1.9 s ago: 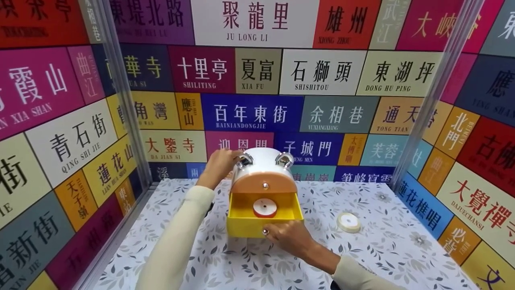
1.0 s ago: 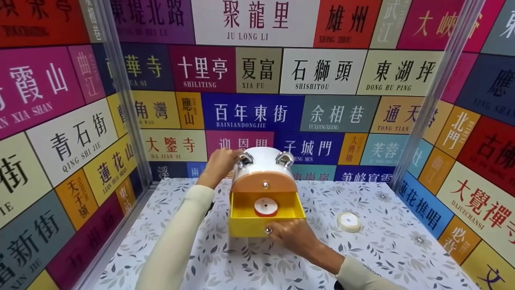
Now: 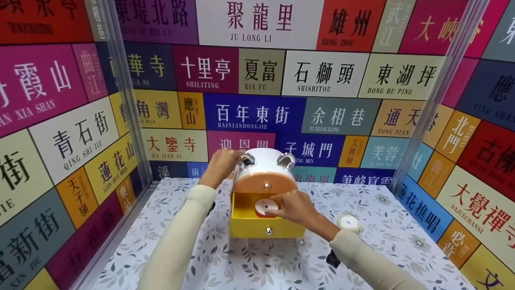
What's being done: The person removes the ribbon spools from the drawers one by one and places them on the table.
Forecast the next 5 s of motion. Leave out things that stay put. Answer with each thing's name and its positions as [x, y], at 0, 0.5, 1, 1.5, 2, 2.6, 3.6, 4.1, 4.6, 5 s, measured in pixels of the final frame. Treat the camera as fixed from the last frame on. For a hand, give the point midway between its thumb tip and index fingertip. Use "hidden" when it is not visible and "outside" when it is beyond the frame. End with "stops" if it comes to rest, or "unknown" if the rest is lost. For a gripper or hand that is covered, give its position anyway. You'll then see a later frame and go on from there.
red ribbon spool: [266, 208] [267, 208] [266, 208] [267, 208] [267, 206] [274, 202] [301, 195] [319, 200] [335, 209] [354, 223]
right hand: [273, 204] [274, 207] [275, 209] [275, 209] [278, 209] [283, 207] [306, 195] [323, 200] [340, 210] [361, 227]

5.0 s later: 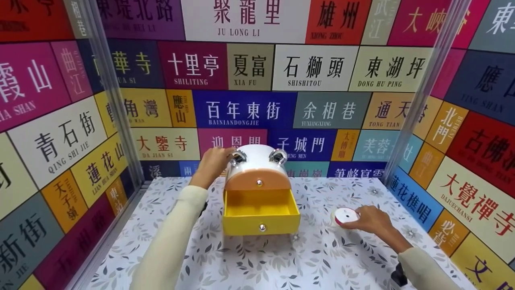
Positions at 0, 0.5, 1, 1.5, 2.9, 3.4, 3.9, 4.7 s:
red ribbon spool: [347, 217] [359, 233] stops
right hand: [353, 220] [366, 234] [368, 234] [367, 234] [337, 197] [320, 190] [301, 189] [280, 202]

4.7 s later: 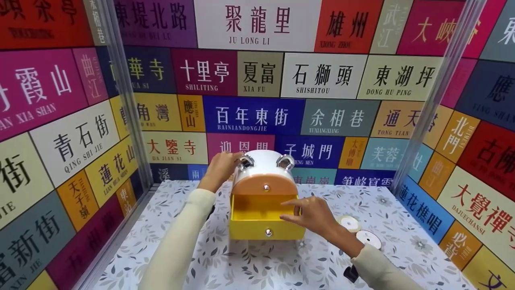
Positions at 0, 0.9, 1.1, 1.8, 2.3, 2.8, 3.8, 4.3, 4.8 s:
yellow drawer: [267, 220] [267, 220] [267, 220] [267, 220] [267, 217] [264, 211] [264, 205] stops
right hand: [286, 207] [272, 227] [270, 229] [270, 231] [271, 223] [266, 213] [267, 204] stops

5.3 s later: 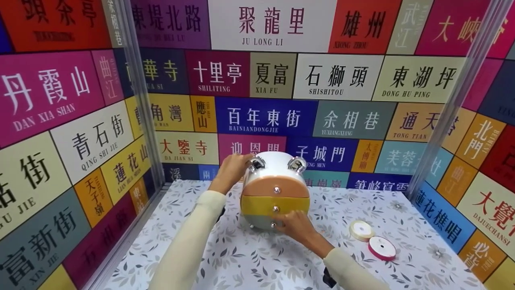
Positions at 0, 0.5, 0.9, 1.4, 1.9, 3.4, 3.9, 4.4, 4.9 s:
gray-green drawer: [273, 222] [273, 222] [272, 222] [272, 223] [272, 222] [272, 227] [273, 232] [275, 242] [275, 245]
right hand: [276, 218] [279, 221] [278, 221] [279, 221] [280, 221] [282, 228] [282, 237] [280, 254] [280, 263]

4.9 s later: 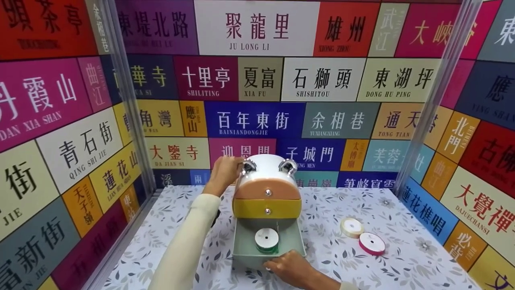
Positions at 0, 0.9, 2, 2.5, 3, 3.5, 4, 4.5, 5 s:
green ribbon spool: [266, 239] [266, 239] [266, 239] [265, 238] [266, 239] [274, 233] [290, 226] [312, 226] [336, 232]
right hand: [273, 263] [268, 250] [274, 236] [276, 239] [275, 239] [283, 233] [296, 223] [317, 222] [341, 229]

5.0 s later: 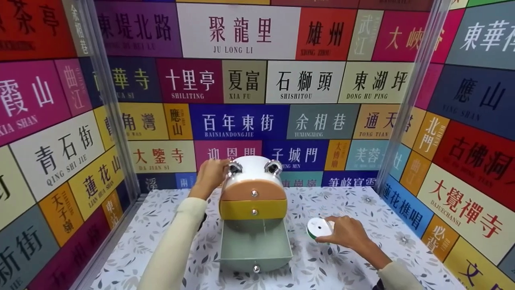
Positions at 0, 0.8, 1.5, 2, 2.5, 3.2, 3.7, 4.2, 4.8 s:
green ribbon spool: [319, 229] [336, 241] stops
right hand: [325, 226] [341, 240] [341, 241] [338, 231] [322, 226] [299, 229] [281, 241] [265, 259] [262, 267]

